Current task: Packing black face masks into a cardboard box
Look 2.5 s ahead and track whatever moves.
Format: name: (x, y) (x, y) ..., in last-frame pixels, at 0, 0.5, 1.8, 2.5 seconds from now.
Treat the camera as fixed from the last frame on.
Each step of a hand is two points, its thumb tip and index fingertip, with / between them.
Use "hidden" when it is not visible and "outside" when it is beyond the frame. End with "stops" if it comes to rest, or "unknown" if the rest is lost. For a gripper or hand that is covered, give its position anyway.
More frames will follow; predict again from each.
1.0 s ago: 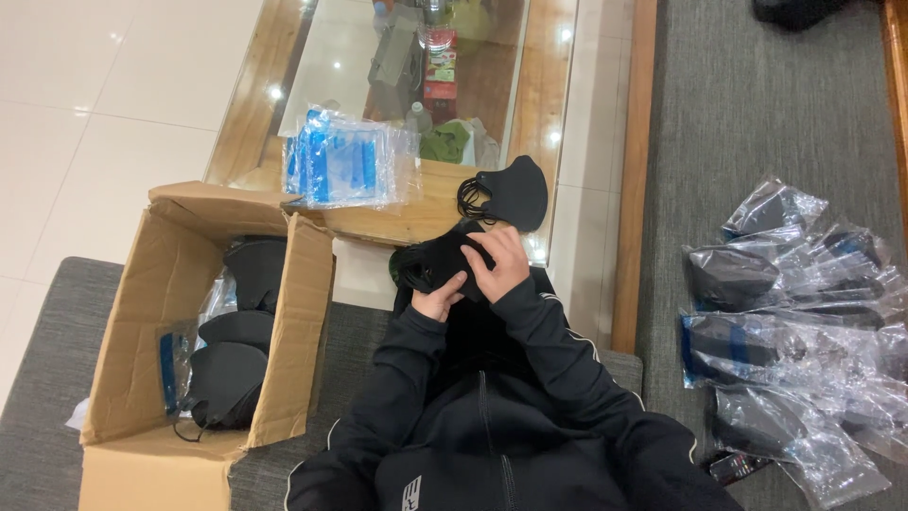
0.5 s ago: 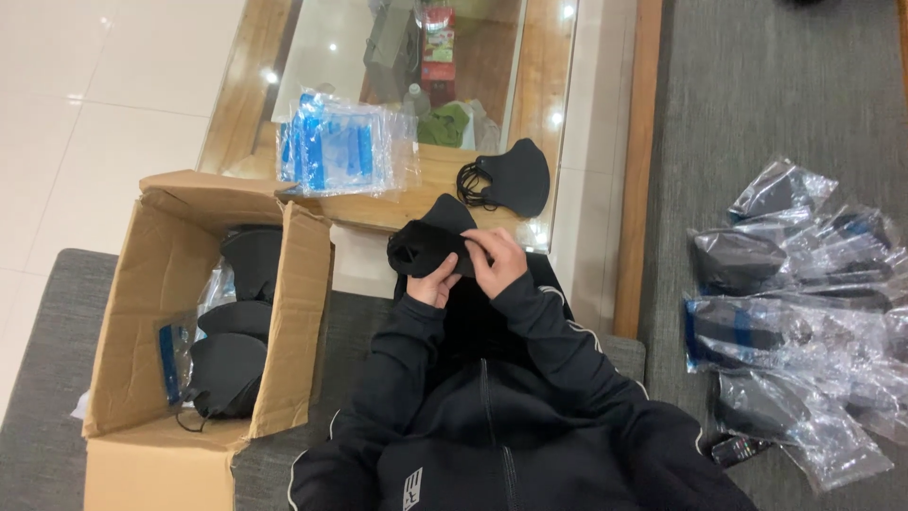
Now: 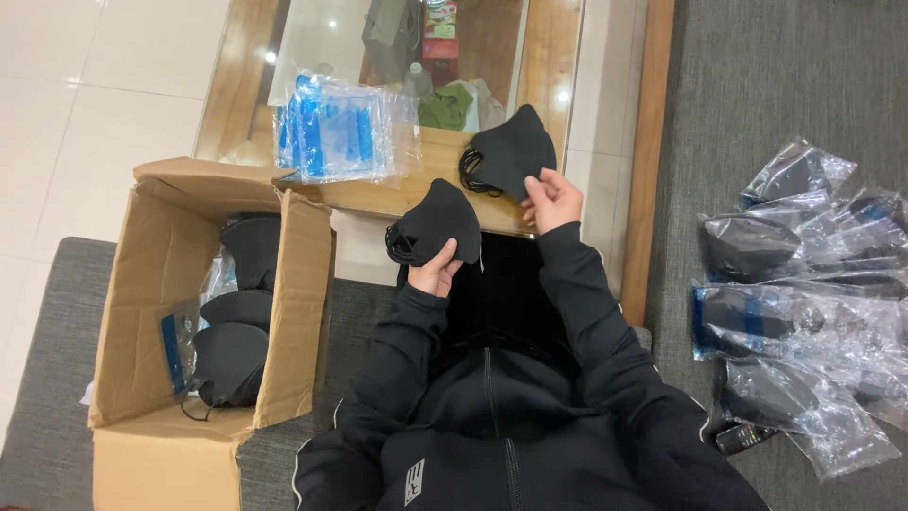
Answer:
left hand: (453, 240)/(436, 221) (455, 239)/(436, 220) (458, 238)/(440, 218) (476, 248)/(451, 231)
right hand: (529, 178)/(533, 172) (543, 179)/(557, 159) (466, 229)/(476, 188) (473, 211)/(466, 191)

